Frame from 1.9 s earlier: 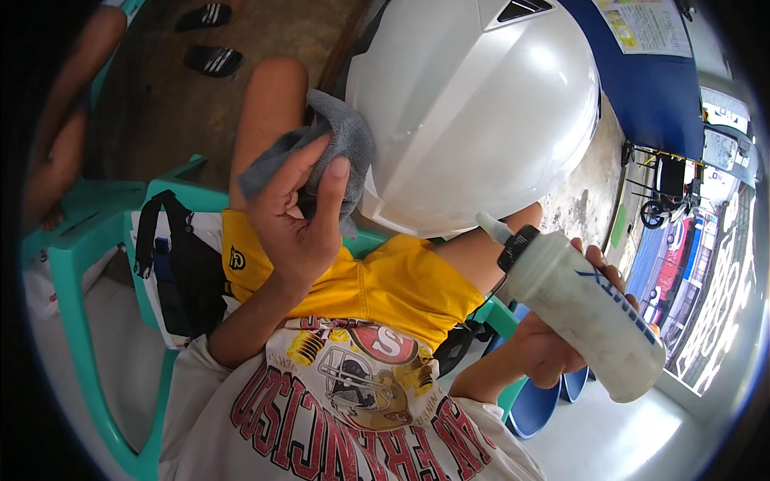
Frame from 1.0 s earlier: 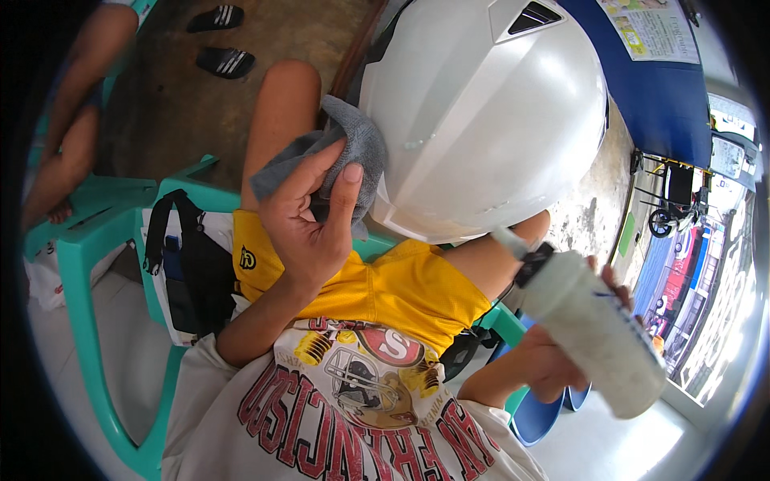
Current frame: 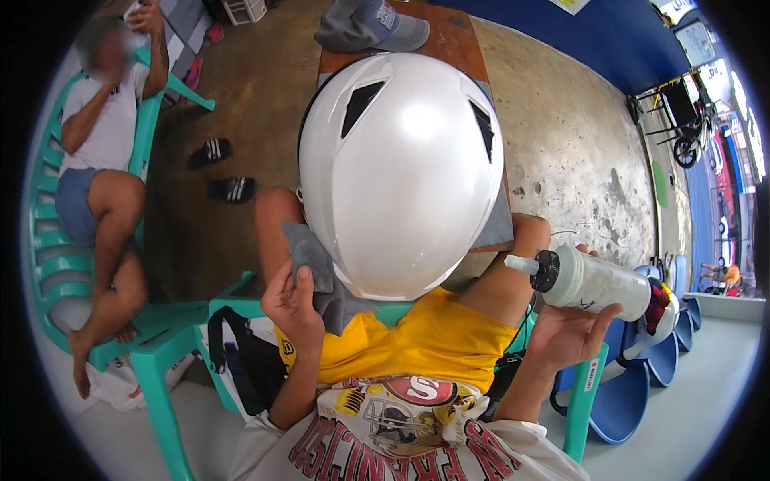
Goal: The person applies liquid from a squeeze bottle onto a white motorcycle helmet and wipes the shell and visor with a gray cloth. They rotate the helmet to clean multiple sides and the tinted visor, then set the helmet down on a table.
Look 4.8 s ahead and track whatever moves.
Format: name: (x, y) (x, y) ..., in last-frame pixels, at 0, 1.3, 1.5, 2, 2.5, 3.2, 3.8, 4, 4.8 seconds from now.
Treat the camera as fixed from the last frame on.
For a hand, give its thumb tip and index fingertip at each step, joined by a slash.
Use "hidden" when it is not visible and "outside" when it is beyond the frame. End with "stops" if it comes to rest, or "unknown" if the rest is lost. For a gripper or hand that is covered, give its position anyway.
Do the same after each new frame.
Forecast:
translucent squeeze bottle: (590, 284) (594, 256) (569, 271) (570, 204) (558, 32) (461, 33) stops
gray wiping cloth: (322, 279) (314, 288) (309, 293) (311, 287) (318, 287) (310, 286) (309, 292) (338, 326) (457, 357)
left hand: (303, 272)/(298, 254) (276, 264)/(273, 248) (268, 268)/(269, 252) (278, 267)/(278, 255) (289, 270)/(290, 263) (282, 283)/(283, 272) (279, 322)/(278, 310) (296, 367)/(292, 347) (457, 380)/(469, 363)
right hand: (621, 312)/(609, 264) (623, 283)/(616, 239) (597, 298)/(588, 250) (578, 193)/(568, 181) (513, 64)/(515, 57) (444, 63)/(442, 51) (407, 447)/(358, 433) outside (505, 366)/(489, 361)

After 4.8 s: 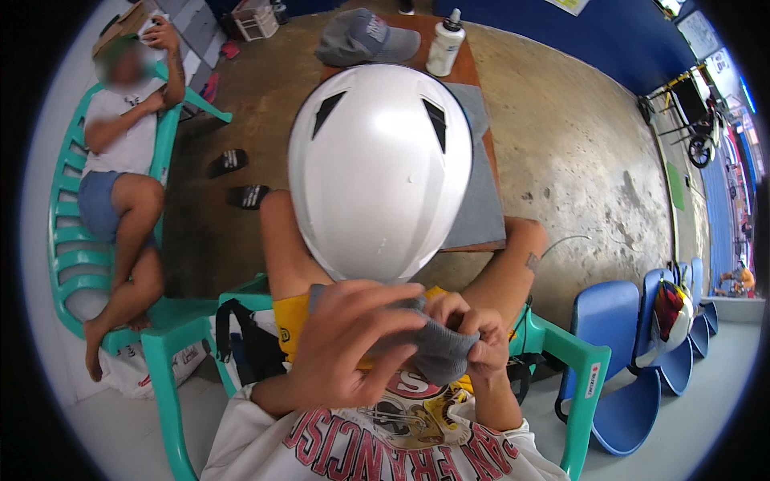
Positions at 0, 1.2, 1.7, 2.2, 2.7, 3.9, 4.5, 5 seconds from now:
gray wiping cloth: (421, 340) (433, 295) (424, 299) (400, 285) (406, 283) (405, 283) (404, 277) (400, 279)
left hand: (416, 362)/(425, 343) (328, 246)/(310, 160) (354, 197)/(341, 119) (355, 229)/(349, 146) (361, 231)/(354, 147) (362, 235)/(354, 147) (362, 232)/(354, 141) (367, 229)/(359, 137)
right hand: (474, 356)/(460, 351) (439, 294)/(449, 277) (418, 306)/(422, 287) (396, 292)/(390, 272) (399, 290)/(397, 278) (402, 287)/(396, 274) (397, 292)/(393, 274) (391, 295)/(385, 278)

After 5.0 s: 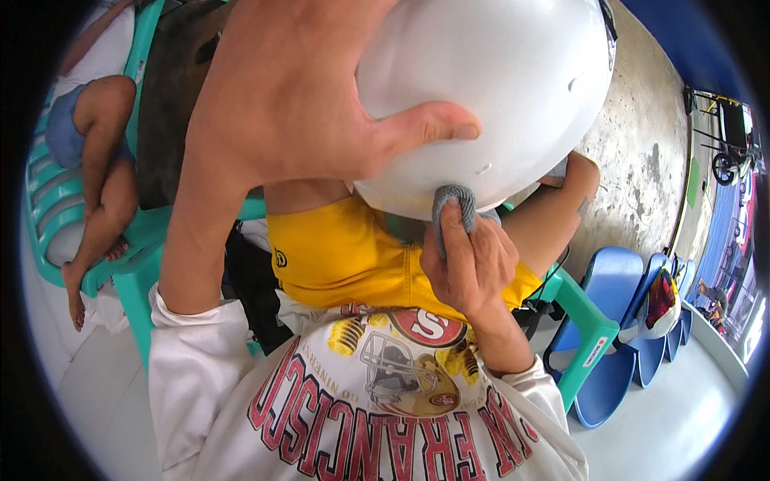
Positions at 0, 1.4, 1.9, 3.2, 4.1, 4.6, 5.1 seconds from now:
gray wiping cloth: (454, 208) (473, 218) (504, 193) (426, 218) (503, 179) (470, 206) (442, 217)
left hand: (451, 136)/outside (450, 144)/outside (498, 120)/outside unknown
right hand: (434, 225)/(436, 206) (449, 229)/(457, 214) (495, 201)/(508, 161) (451, 223)/(433, 200) (502, 192)/(491, 165) (507, 199)/(504, 174) (465, 223)/(442, 206)

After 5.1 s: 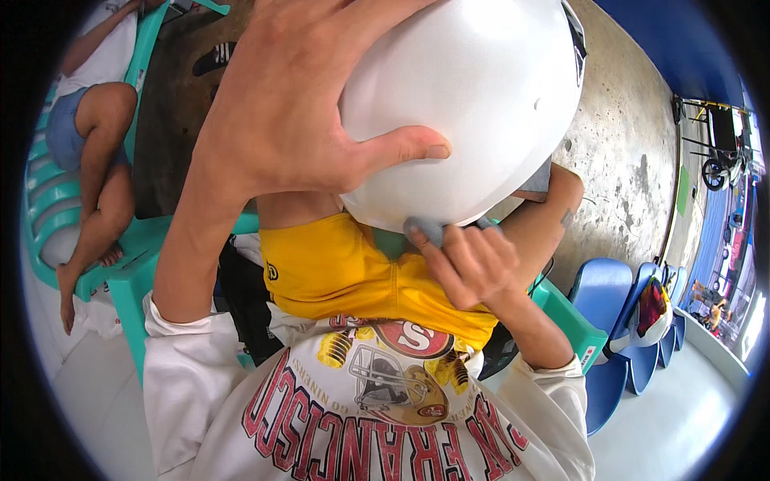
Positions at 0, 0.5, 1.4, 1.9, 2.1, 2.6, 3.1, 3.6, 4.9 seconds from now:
gray wiping cloth: (426, 232) (426, 231) (403, 227) (452, 229) (488, 163) (494, 151) (467, 165) (527, 133) (520, 104)
left hand: (448, 133)/outside (450, 127)/outside (426, 141)/outside (424, 137)/outside (409, 138)/outside (409, 141)/outside (411, 138)/outside (423, 156)/outside (437, 148)/outside
right hand: (448, 237)/(426, 221) (444, 236)/(432, 215) (424, 230)/(411, 206) (455, 231)/(457, 202) (463, 219)/(480, 179) (471, 207)/(491, 155) (451, 202)/(476, 148) (505, 162)/(535, 119) (494, 165)/(502, 107)

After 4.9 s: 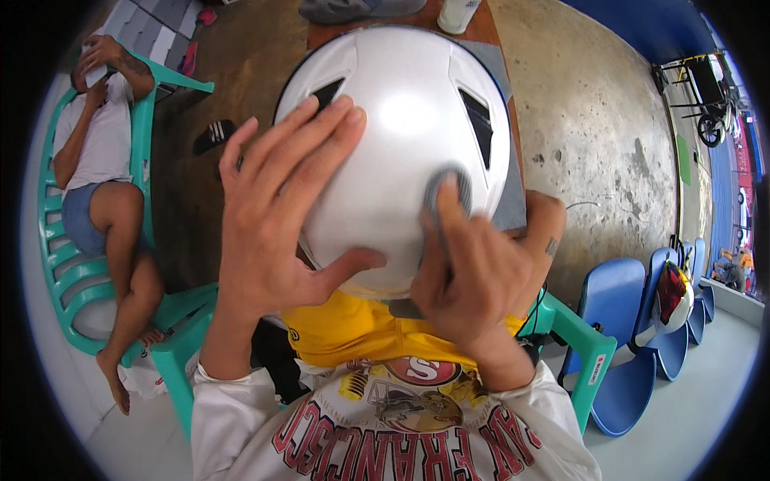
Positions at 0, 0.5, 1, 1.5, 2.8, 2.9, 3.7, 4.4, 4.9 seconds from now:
gray wiping cloth: (446, 196) (432, 280) (412, 298) (427, 285) (420, 262) (407, 281) (407, 296) (364, 360) (298, 337)
left hand: (383, 254)/(351, 122) (399, 224)/(373, 94) (372, 249)/(340, 120) (374, 237)/(348, 115) (379, 238)/(349, 111) (385, 241)/(349, 113) (383, 228)/(369, 118) (365, 382)/(358, 359) (308, 366)/(298, 336)
right hand: (433, 252)/(428, 208) (427, 285)/(427, 266) (416, 294)/(410, 277) (419, 293)/(418, 279) (413, 292)/(401, 272) (403, 299)/(388, 279) (411, 309)/(397, 292) (381, 346)/(364, 343) (303, 328)/(296, 315)

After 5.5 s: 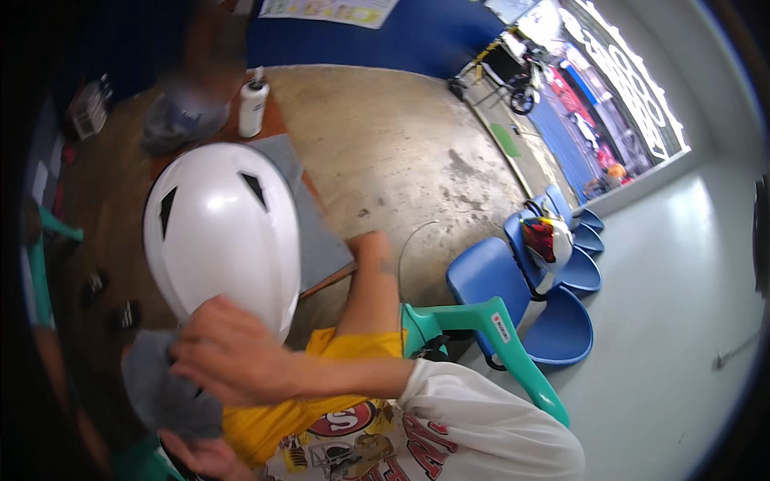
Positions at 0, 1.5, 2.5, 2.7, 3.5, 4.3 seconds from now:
gray wiping cloth: (168, 385) (193, 336) (198, 340) (198, 323) (187, 304) (178, 329)
left hand: (159, 431)/(154, 398) (242, 339)/(223, 323) (250, 348)/(234, 324) (252, 346)/(237, 326) (231, 315)/(219, 293) (235, 348)/(218, 326)
right hand: (190, 371)/(185, 354) (222, 202)/(214, 194) (215, 214)/(208, 207) (217, 210)/(211, 203) (217, 206)/(211, 199) (225, 202)/(220, 196)

